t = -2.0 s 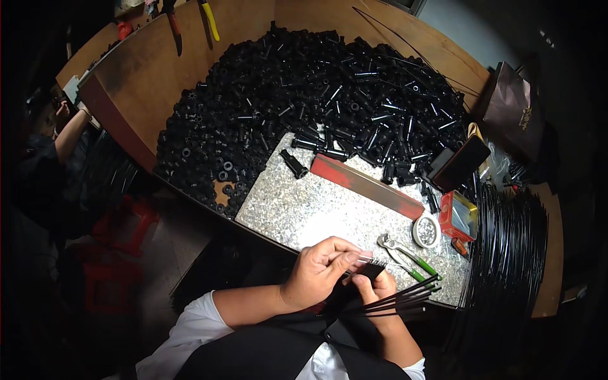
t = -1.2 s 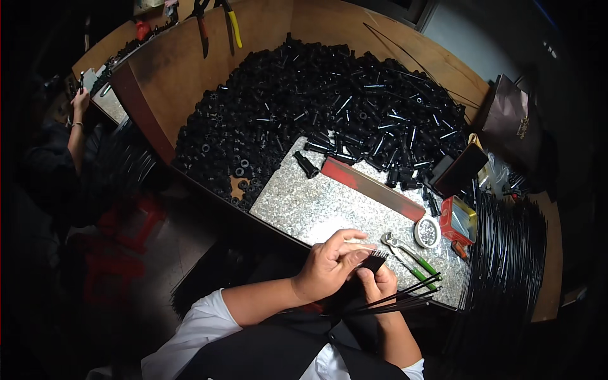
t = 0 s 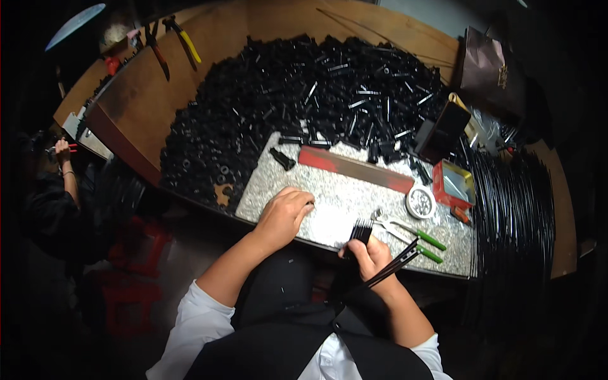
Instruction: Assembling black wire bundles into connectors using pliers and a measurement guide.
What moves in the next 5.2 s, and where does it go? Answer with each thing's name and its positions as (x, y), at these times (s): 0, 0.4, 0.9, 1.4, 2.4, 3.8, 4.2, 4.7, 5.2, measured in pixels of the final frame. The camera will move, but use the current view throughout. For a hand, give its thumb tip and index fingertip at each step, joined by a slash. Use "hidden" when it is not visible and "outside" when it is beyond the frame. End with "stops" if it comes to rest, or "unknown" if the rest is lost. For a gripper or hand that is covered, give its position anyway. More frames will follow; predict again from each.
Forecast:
bundle of black wire ribs: (357, 249) (361, 248) (360, 248) (358, 247) (357, 246) (342, 263) stops
short black plastic connector: (310, 202) (336, 209) (345, 209) (348, 211) (353, 216) (340, 219) stops
left hand: (310, 206)/(311, 198) (338, 203)/(344, 193) (341, 205)/(351, 192) (345, 205)/(353, 195) (348, 236)/(357, 218) (327, 224)/(344, 222) stops
right hand: (353, 241)/(346, 249) (353, 242)/(348, 249) (351, 243)/(346, 249) (351, 242)/(345, 248) (348, 244)/(343, 243) (340, 250)/(334, 252) (338, 248)/(333, 251) (341, 246)/(336, 256) (341, 244)/(336, 257)

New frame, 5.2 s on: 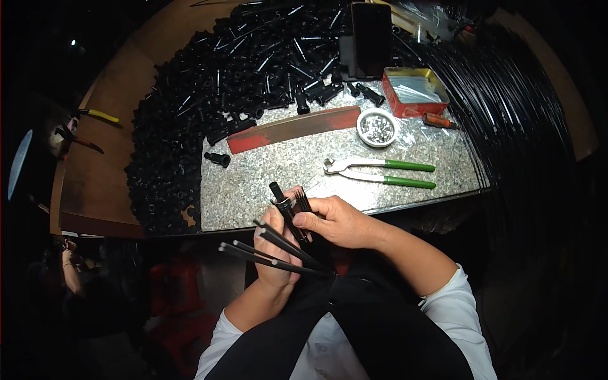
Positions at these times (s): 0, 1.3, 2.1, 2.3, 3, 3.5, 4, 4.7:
bundle of black wire ribs: (302, 236) (304, 227) (311, 232) (311, 232) (306, 236) (301, 236) (295, 237) (281, 230)
short black plastic connector: (279, 196) (297, 179) (303, 182) (304, 184) hidden hidden hidden hidden
long black plastic sleeve connector: (371, 95) (333, 99) (284, 159) (282, 166) (297, 163) (292, 171) (277, 178) (259, 187)
left hand: (267, 207)/(290, 192) (285, 189)/(309, 172) (295, 194)/(324, 189) (295, 195)/(323, 187) (286, 194)/(309, 184) (284, 200)/(311, 188) (271, 207)/(291, 186) (265, 219)/(283, 201)
right hand: (293, 219)/(301, 231) (333, 94)/(320, 68) (281, 163)/(277, 129) (283, 173)/(274, 141) (299, 208)/(292, 168) (292, 209)/(294, 189) (294, 210)/(300, 192) (285, 217)/(288, 231)

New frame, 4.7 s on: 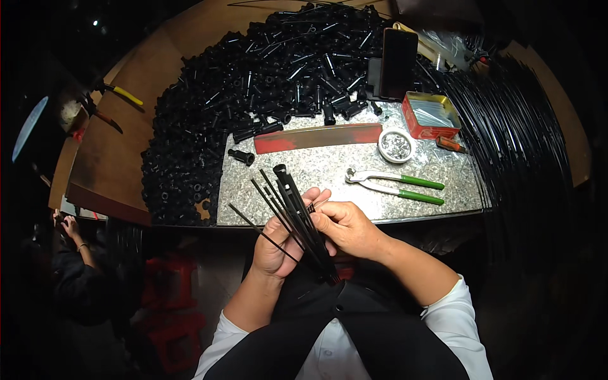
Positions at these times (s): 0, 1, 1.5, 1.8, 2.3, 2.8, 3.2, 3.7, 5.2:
bundle of black wire ribs: (304, 228) (300, 223) (273, 217) (254, 213) (249, 210) (253, 209) (247, 210) (245, 212) (229, 211)
long black plastic sleeve connector: (287, 185) (283, 180) (262, 177) (251, 176) (246, 175) (251, 176) (244, 177) (243, 181) (216, 185)
left hand: (291, 216)/(310, 200) (291, 208)/(315, 191) (243, 203)/(264, 182) (264, 205)/(261, 193) (264, 206)/(254, 193) (263, 207)/(251, 190) (254, 203)/(252, 192) (259, 205)/(259, 198) (259, 206)/(235, 187)
right hand: (309, 216)/(308, 231) (309, 217)/(316, 228) (282, 217)/(298, 219) (273, 214)/(288, 216) (272, 214)/(293, 222) (274, 217)/(292, 224) (268, 218)/(290, 226) (268, 218)/(286, 225) (250, 216)/(269, 221)

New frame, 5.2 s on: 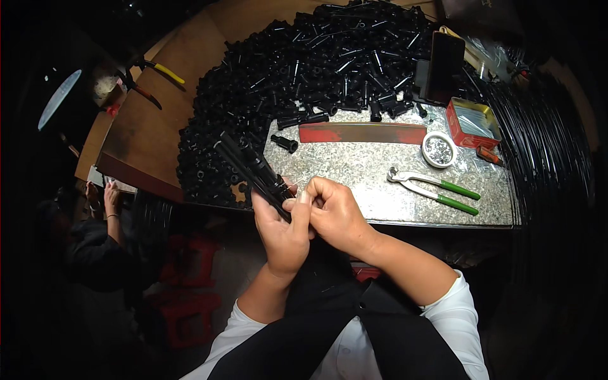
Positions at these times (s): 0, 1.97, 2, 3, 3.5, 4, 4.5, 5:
bundle of black wire ribs: (271, 195) (270, 203) (273, 204) (306, 227) (305, 215) (313, 228) (318, 222) (322, 216)
long black plastic sleeve connector: (260, 167) (246, 190) (248, 191) (300, 216) (301, 204) (315, 223) (323, 218) (327, 208)
green-handled pliers: (432, 188) (428, 186) (427, 185) (401, 203) (381, 217) (381, 271) (379, 268) (383, 257)
left hand: (303, 194)/(280, 171) (284, 193)/(284, 192) (287, 194)/(287, 195) (339, 258)/(323, 204) (344, 241)/(325, 197) (335, 266)/(344, 230) (352, 262)/(346, 231) (355, 255)/(347, 228)
right hand: (291, 202)/(310, 209) (447, 202)/(459, 195) (445, 204)/(458, 196) (418, 200)/(425, 196) (398, 222)/(409, 215) (387, 306)/(377, 281) (390, 299)/(389, 275) (394, 289)/(400, 271)

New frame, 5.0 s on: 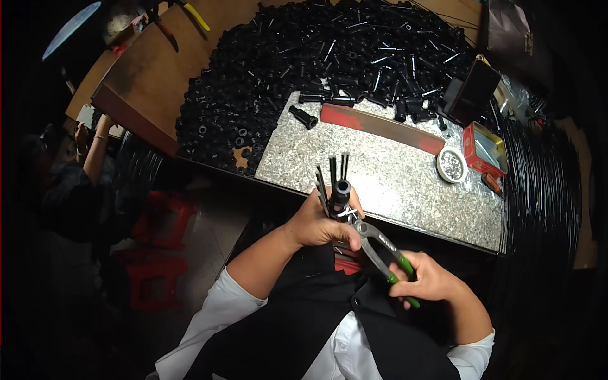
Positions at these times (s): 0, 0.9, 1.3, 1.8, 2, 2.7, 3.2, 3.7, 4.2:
bundle of black wire ribs: (334, 201) (327, 194) (332, 198) (344, 203) (335, 198) (320, 194) (324, 192) (319, 206) (317, 211)
long black plastic sleeve connector: (341, 194) (333, 186) (337, 193) (349, 202) (341, 195) (321, 190) (330, 189) (328, 206) (319, 212)
green-handled pliers: (382, 255) (382, 229) (394, 238) (396, 240) (385, 243) (414, 215) (398, 217) (391, 242) (379, 262)
left hand: (361, 248)/(357, 219) (356, 244)/(349, 184) (355, 249)/(352, 192) (374, 248)/(352, 208) (346, 227)/(346, 205) (336, 236)/(338, 208) (360, 236)/(338, 206) (339, 252)/(339, 213) (343, 260)/(352, 217)
right hand: (387, 289)/(395, 271) (397, 255)/(412, 249) (420, 248)/(440, 242) (422, 248)/(439, 245) (405, 264)/(421, 248) (445, 224)/(461, 220) (440, 219)/(450, 215) (416, 268)/(437, 257) (401, 304)/(407, 273)

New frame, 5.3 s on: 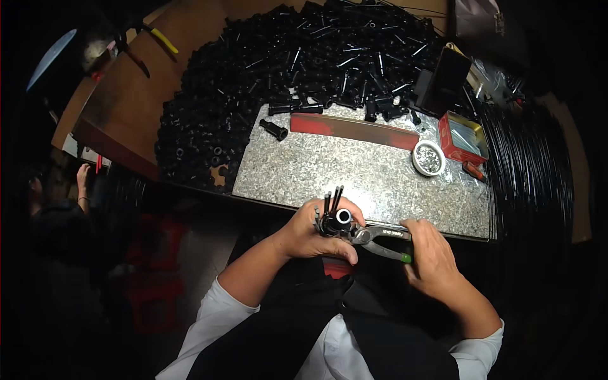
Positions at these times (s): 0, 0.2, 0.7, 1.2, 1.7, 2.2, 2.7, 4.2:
bundle of black wire ribs: (331, 220) (334, 219) (325, 212) (328, 211) (319, 220) (313, 216) (328, 216) (269, 211)
long black plastic sleeve connector: (341, 219) (344, 215) (334, 207) (338, 207) (329, 217) (321, 212) (337, 212) (274, 205)
green-handled pliers: (388, 242) (384, 242) (376, 240) (379, 233) (422, 149) (412, 140) (399, 202) (353, 230)
left hand: (356, 261)/(358, 225) (356, 261)/(357, 216) (354, 253)/(347, 212) (357, 248)/(339, 233) (354, 262)/(345, 204) (350, 254)/(339, 200) (358, 256)/(347, 234) (294, 250)/(317, 197)
right hand: (408, 261)/(404, 231) (409, 258)/(395, 230) (379, 255)/(382, 238) (390, 240)/(397, 234) (441, 163)/(443, 159) (434, 160)/(436, 151) (353, 222)/(353, 220) (376, 255)/(362, 208)

